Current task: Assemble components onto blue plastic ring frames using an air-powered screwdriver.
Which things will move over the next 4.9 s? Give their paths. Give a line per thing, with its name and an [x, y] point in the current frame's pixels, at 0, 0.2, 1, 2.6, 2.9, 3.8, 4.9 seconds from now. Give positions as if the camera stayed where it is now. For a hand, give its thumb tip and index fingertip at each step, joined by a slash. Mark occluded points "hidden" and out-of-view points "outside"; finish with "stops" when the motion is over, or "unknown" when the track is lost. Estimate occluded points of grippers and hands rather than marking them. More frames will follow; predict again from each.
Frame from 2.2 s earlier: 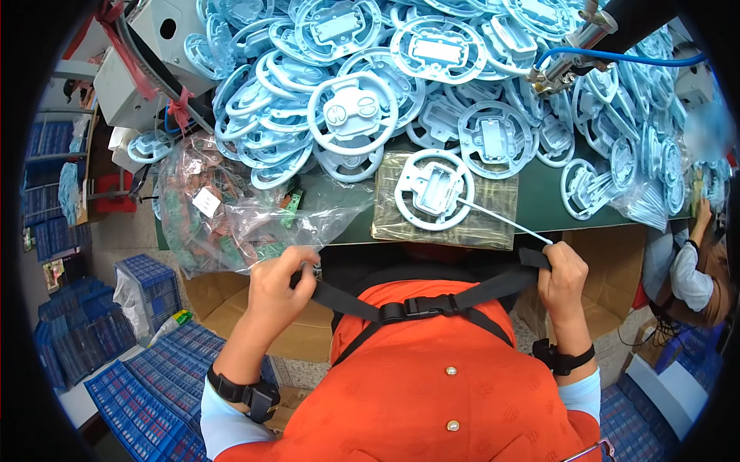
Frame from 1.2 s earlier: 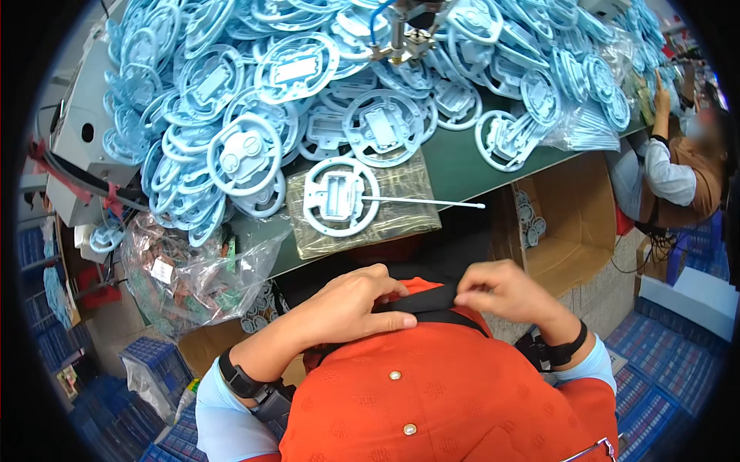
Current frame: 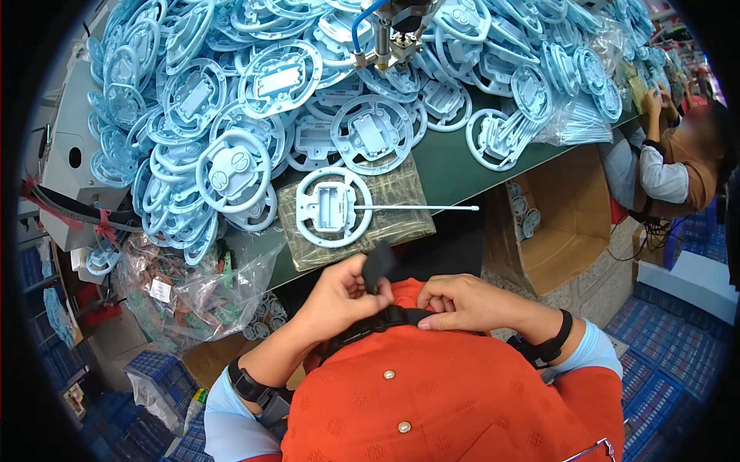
left hand: [389, 301]/[383, 277] [358, 283]/[338, 232] [400, 335]/[390, 303] [394, 323]/[400, 301] [395, 311]/[394, 305] [397, 309]/[396, 304] [396, 317]/[395, 296]
right hand: [424, 326]/[429, 311] [420, 331]/[428, 315] [402, 308]/[405, 312] [407, 311]/[412, 316] [409, 310]/[414, 311] [413, 303]/[413, 306] [399, 304]/[403, 296]

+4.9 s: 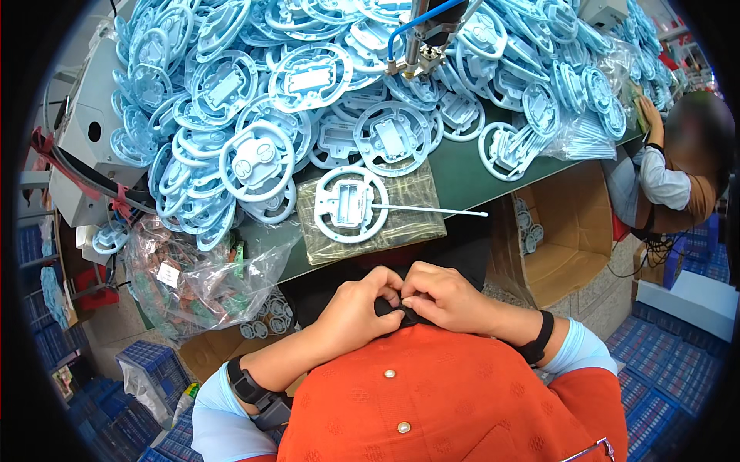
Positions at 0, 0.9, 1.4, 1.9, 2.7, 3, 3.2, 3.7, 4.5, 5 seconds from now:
left hand: [403, 316]/[403, 295] [404, 304]/[405, 298] [407, 301]/[406, 298] [407, 305]/[407, 300] [378, 316]/[385, 288] [369, 317]/[392, 287] [376, 294]/[389, 282] [403, 264]/[412, 251] [368, 307]/[354, 278] [413, 330]/[406, 308]
right hand: [407, 303]/[411, 296] [407, 313]/[407, 304] [416, 300]/[412, 292] [417, 329]/[421, 319] [415, 324]/[423, 305] [415, 320]/[422, 301] [413, 320]/[422, 301] [399, 325]/[408, 306] [411, 270]/[404, 283] [415, 281]/[419, 303]

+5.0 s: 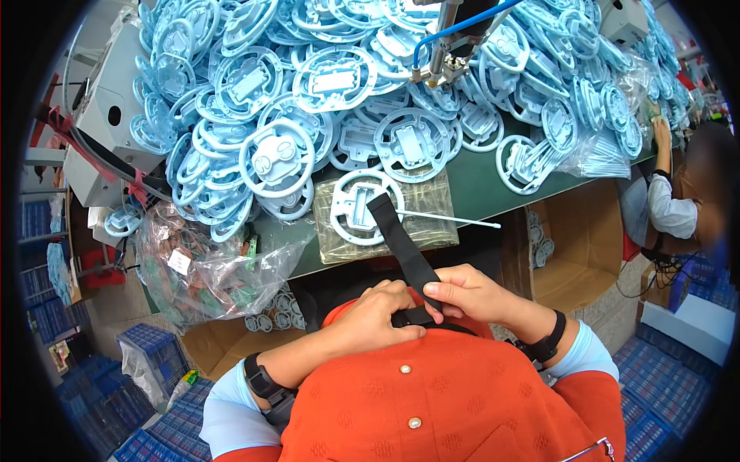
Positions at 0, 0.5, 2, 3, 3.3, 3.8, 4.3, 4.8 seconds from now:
black air-powered screwdriver: [465, 23] [465, 23] outside outside hidden outside outside outside
left hand: [419, 334]/[414, 312] [415, 331]/[424, 285] [379, 229]/[361, 185] [381, 228]/[366, 191] [351, 218]/[343, 205] [384, 248]/[364, 195] [383, 248]/[365, 195] [384, 247]/[358, 196]
right hand: [426, 285]/[428, 308] [460, 243]/[452, 245] outside outside unknown

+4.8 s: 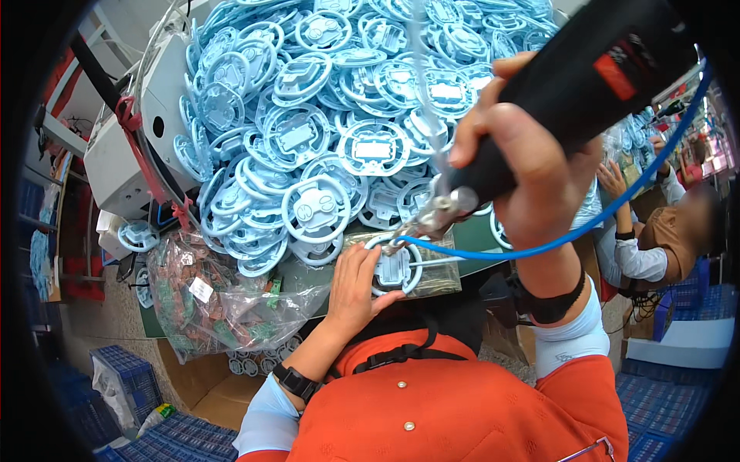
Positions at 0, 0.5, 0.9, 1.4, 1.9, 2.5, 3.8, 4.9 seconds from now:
blue ring frame with antenna rod: [392, 266] [392, 266] [392, 267] [392, 262] [392, 257] [392, 254] [387, 253] [382, 253]
black air-powered screwdriver: [557, 98] [490, 83] [448, 87] [479, 101] [438, 91] [580, 114] [582, 127] [582, 122]
left hand: [395, 293]/[379, 248] [394, 297]/[379, 256] [396, 297]/[378, 253] [399, 287]/[354, 230] [400, 287]/[367, 244] [400, 287]/[386, 240] [401, 279]/[385, 235] [404, 281]/[410, 248]
right hand: [482, 115]/[476, 69] [402, 115]/[406, 76] [387, 128]/[394, 95] [379, 150]/[381, 94] [350, 140]/[357, 103] [503, 132]/[488, 76] [527, 160]/[521, 103] [538, 145]/[532, 96]

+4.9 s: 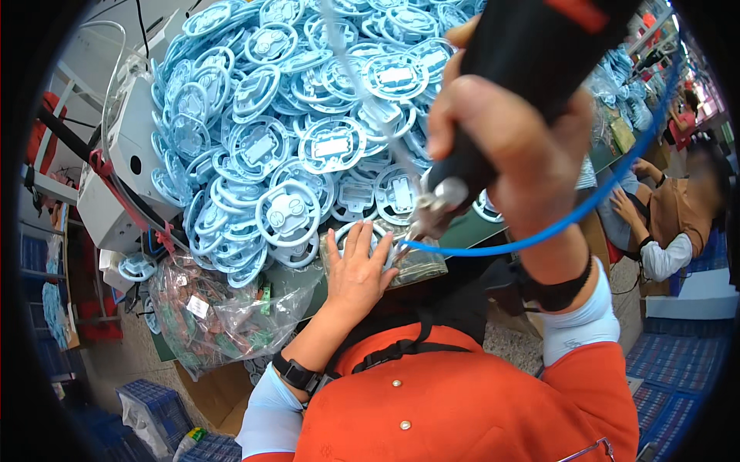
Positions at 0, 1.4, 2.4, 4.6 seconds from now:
blue ring frame with antenna rod: [363, 247] [368, 251] [288, 266] hidden
black air-powered screwdriver: [526, 69] [475, 70] [429, 41] [429, 41]
blue plastic ring frame: [287, 214] [287, 214] [287, 214] [391, 244]
left hand: [390, 272]/[390, 238] [382, 279]/[375, 237] [273, 288]/[303, 258] [354, 278]/[346, 271]
right hand: [442, 99]/[434, 51] [422, 101]/[429, 71] [347, 269]/[342, 237] [417, 276]/[407, 258]

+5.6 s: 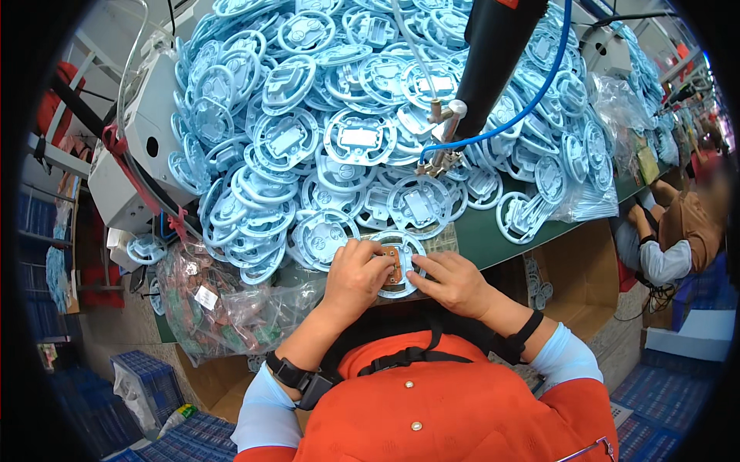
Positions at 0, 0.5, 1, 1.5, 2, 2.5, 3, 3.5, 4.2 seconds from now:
left hand: [388, 271]/[390, 262] [390, 270]/[395, 261] [387, 272]/[393, 261] [385, 279]/[390, 257] [383, 275]/[392, 250] [396, 294]/[395, 250] stops
right hand: [427, 286]/[414, 273] [426, 283]/[415, 270] [426, 283]/[415, 271] [451, 274]/[439, 256] [549, 230]/[547, 218] [522, 233]/[520, 224] [446, 258]/[443, 251] stops

